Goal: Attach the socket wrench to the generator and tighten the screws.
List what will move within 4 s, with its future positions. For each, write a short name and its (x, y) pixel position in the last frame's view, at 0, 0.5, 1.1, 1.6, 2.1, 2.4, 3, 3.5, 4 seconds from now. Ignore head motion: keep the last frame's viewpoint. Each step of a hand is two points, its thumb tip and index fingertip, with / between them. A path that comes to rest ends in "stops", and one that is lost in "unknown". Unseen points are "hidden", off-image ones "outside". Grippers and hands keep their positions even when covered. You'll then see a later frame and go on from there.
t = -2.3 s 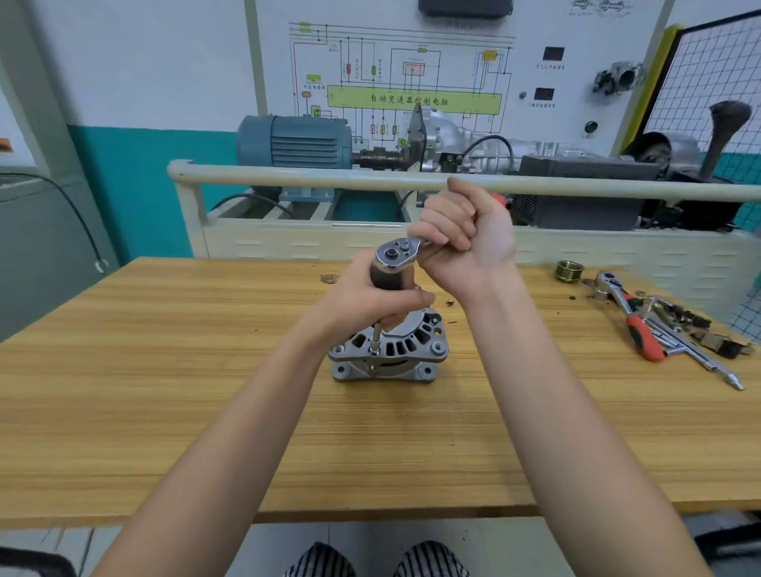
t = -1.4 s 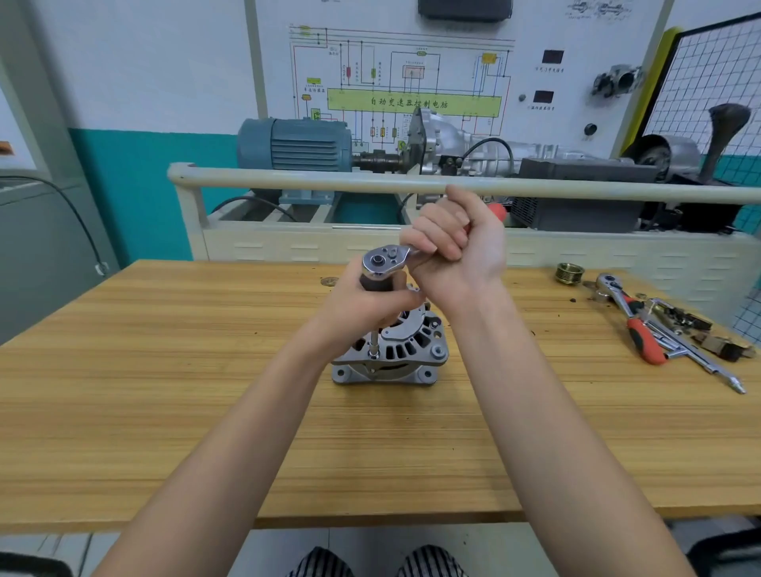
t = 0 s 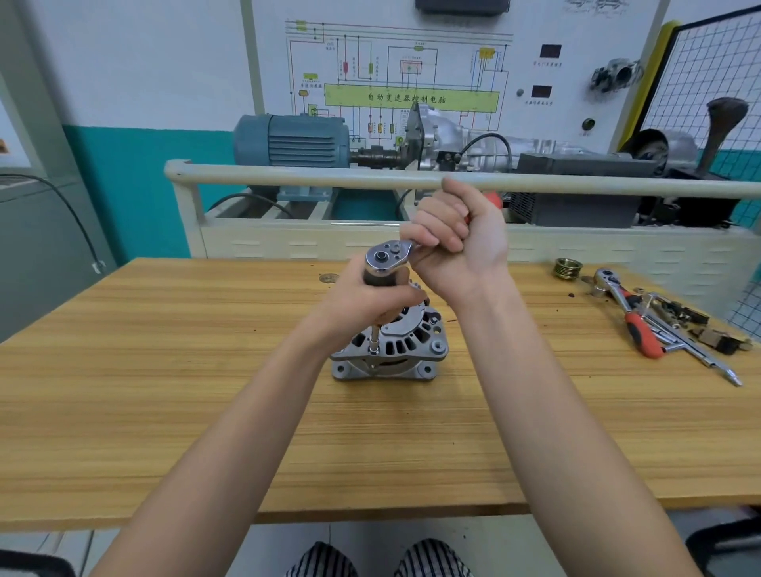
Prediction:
left hand: (425, 296)/(396, 307) (419, 291)/(396, 301) (408, 281)/(393, 286) (407, 283)/(389, 288) (425, 292)/(394, 303) (407, 276)/(387, 283) (417, 290)/(392, 296) (417, 295)/(388, 307) (402, 272)/(386, 278)
right hand: (439, 180)/(469, 217) (462, 192)/(484, 236) (478, 213)/(487, 263) (465, 202)/(480, 245) (440, 179)/(470, 217) (475, 212)/(481, 261) (446, 185)/(471, 224) (440, 182)/(467, 221) (475, 210)/(477, 262)

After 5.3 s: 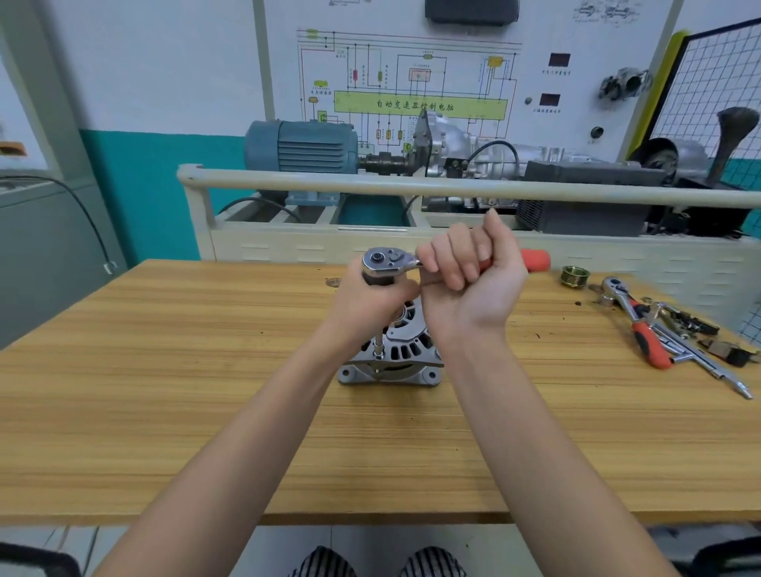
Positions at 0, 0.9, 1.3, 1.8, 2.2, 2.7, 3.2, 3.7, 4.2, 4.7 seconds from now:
left hand: (414, 289)/(395, 292) (415, 282)/(395, 288) (420, 304)/(394, 309) (425, 307)/(397, 310) (418, 282)/(396, 287) (425, 300)/(403, 304) (427, 301)/(399, 310) (411, 285)/(395, 286) (414, 296)/(394, 303) (431, 308)/(402, 312)
right hand: (474, 211)/(484, 257) (475, 212)/(484, 260) (459, 197)/(478, 238) (448, 190)/(477, 229) (488, 228)/(493, 279) (457, 192)/(484, 231) (448, 188)/(476, 228) (482, 222)/(485, 276) (460, 198)/(478, 240) (439, 181)/(467, 218)

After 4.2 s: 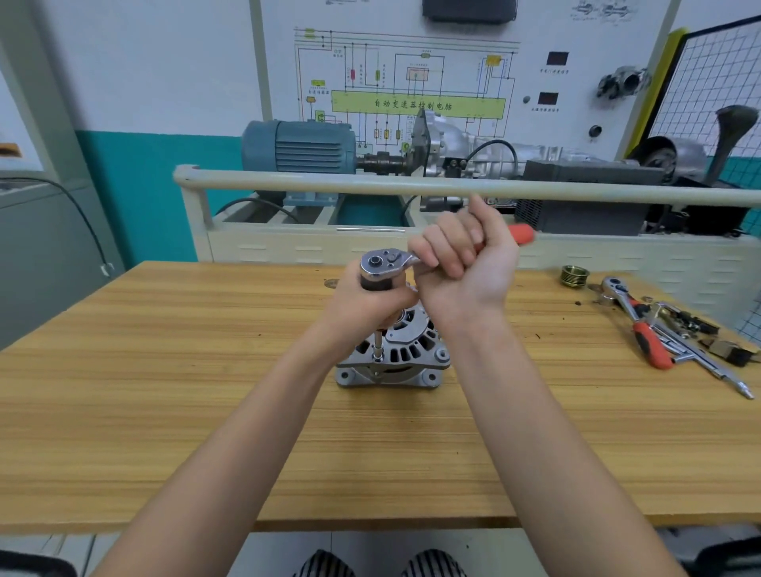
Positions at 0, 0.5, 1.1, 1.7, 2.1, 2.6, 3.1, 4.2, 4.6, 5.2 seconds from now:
left hand: (414, 299)/(393, 306) (431, 311)/(401, 316) (421, 304)/(398, 310) (409, 293)/(397, 293) (419, 309)/(395, 309) (424, 313)/(393, 317) (409, 286)/(396, 290) (431, 315)/(405, 318) (408, 282)/(393, 291) (415, 286)/(396, 290)
right hand: (460, 198)/(478, 242) (438, 182)/(467, 219) (456, 195)/(482, 235) (483, 213)/(491, 262) (449, 192)/(473, 230) (444, 189)/(472, 226) (488, 222)/(491, 270) (432, 185)/(461, 218) (482, 220)/(486, 271) (472, 208)/(482, 249)

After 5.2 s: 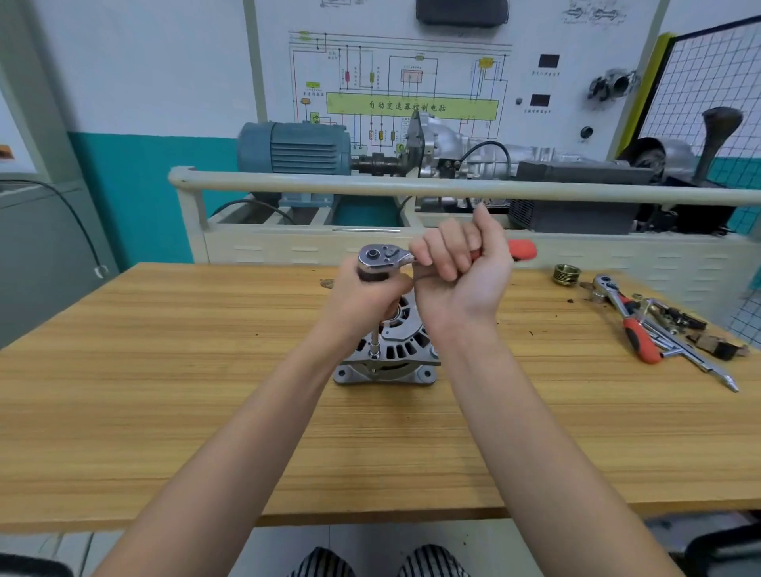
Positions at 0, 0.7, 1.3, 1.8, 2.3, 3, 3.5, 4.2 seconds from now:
left hand: (409, 284)/(391, 287) (407, 295)/(387, 295) (424, 300)/(396, 308) (410, 290)/(394, 299) (407, 274)/(389, 287) (412, 282)/(394, 285) (404, 267)/(385, 279) (407, 276)/(388, 281)
right hand: (464, 207)/(473, 247) (454, 201)/(469, 240) (425, 184)/(456, 215) (445, 194)/(468, 233) (467, 221)/(472, 265) (470, 214)/(480, 257) (461, 205)/(471, 248) (455, 201)/(462, 233)

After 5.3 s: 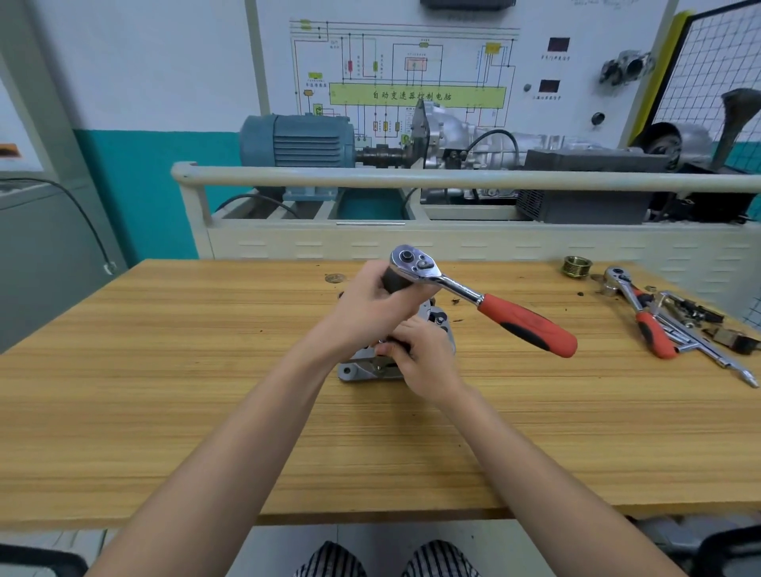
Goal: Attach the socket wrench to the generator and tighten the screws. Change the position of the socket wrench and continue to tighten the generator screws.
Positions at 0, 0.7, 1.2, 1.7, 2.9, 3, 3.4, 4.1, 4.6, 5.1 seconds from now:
red-handled ratchet wrench with black socket extension: (421, 267) (439, 265) (426, 233) (405, 147) (246, 298) (248, 301) (265, 327) (345, 386) (321, 437) (332, 437)
long metal screw: hidden hidden hidden (379, 326) (449, 283) (452, 281) (449, 265) (413, 267) (450, 246) (462, 352)
left hand: (443, 281)/(407, 304) (422, 309)/(424, 309) (421, 301)/(412, 271) (407, 226)/(402, 198) (307, 278)/(291, 256) (315, 280)/(308, 262) (313, 291)/(328, 297) (396, 301)/(387, 305) (389, 306)/(384, 324) (364, 280)/(371, 318)
right hand: (377, 345)/(375, 347) (370, 351)/(383, 346) (384, 339)/(379, 340) (366, 304)/(360, 298) (438, 279)/(425, 281) (441, 277)/(428, 279) (489, 232)/(463, 250) (441, 207)/(416, 240) (451, 206)/(422, 237) (459, 351)/(460, 350)

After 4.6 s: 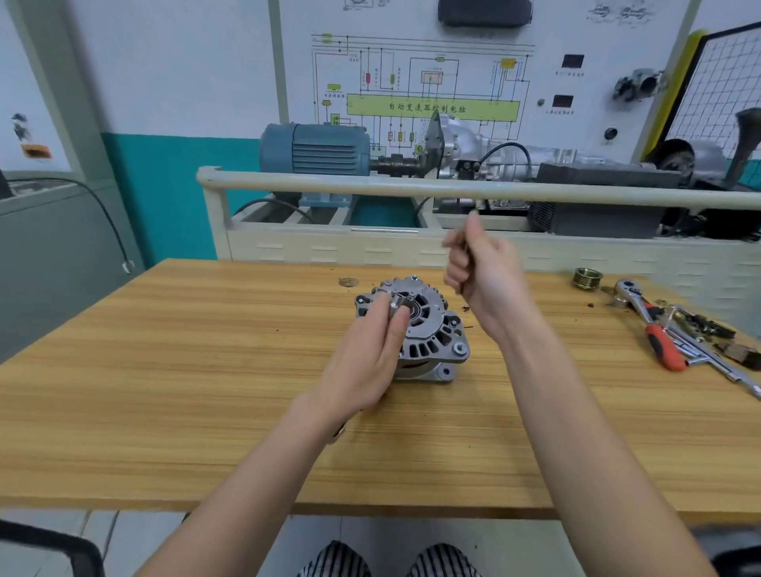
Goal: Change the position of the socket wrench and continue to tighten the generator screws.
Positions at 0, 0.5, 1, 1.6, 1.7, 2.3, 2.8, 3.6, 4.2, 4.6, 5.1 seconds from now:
red-handled ratchet wrench with black socket extension: (340, 428) (350, 429) (369, 431) (368, 422) (367, 421) (362, 346) (369, 255) (487, 228) (532, 238) (506, 235) (478, 237)
silver generator: (416, 332) (416, 332) (416, 332) (416, 332) (416, 332) (416, 332) (416, 332) (416, 332) (412, 331) (403, 337) (393, 345)
long metal screw: (467, 251) (472, 356) (478, 366) stops
left hand: (408, 306)/(401, 325) (384, 281)/(389, 318) (386, 311)/(394, 335) (395, 318)/(392, 346) (398, 315)/(394, 343) (341, 204)/(353, 232) (328, 218)/(336, 212) (389, 283)/(397, 291) (409, 294)/(418, 277) (405, 299)/(418, 281) (399, 303)/(416, 285)
right hand: (468, 215)/(440, 242) (469, 356)/(470, 355) (455, 284)/(448, 280) (388, 272)/(377, 294) (391, 270)/(384, 295) (405, 270)/(375, 295) (436, 286)/(428, 280) (462, 217)/(463, 200) (502, 218)/(503, 211) (471, 217)/(470, 211) (435, 231)/(435, 224)

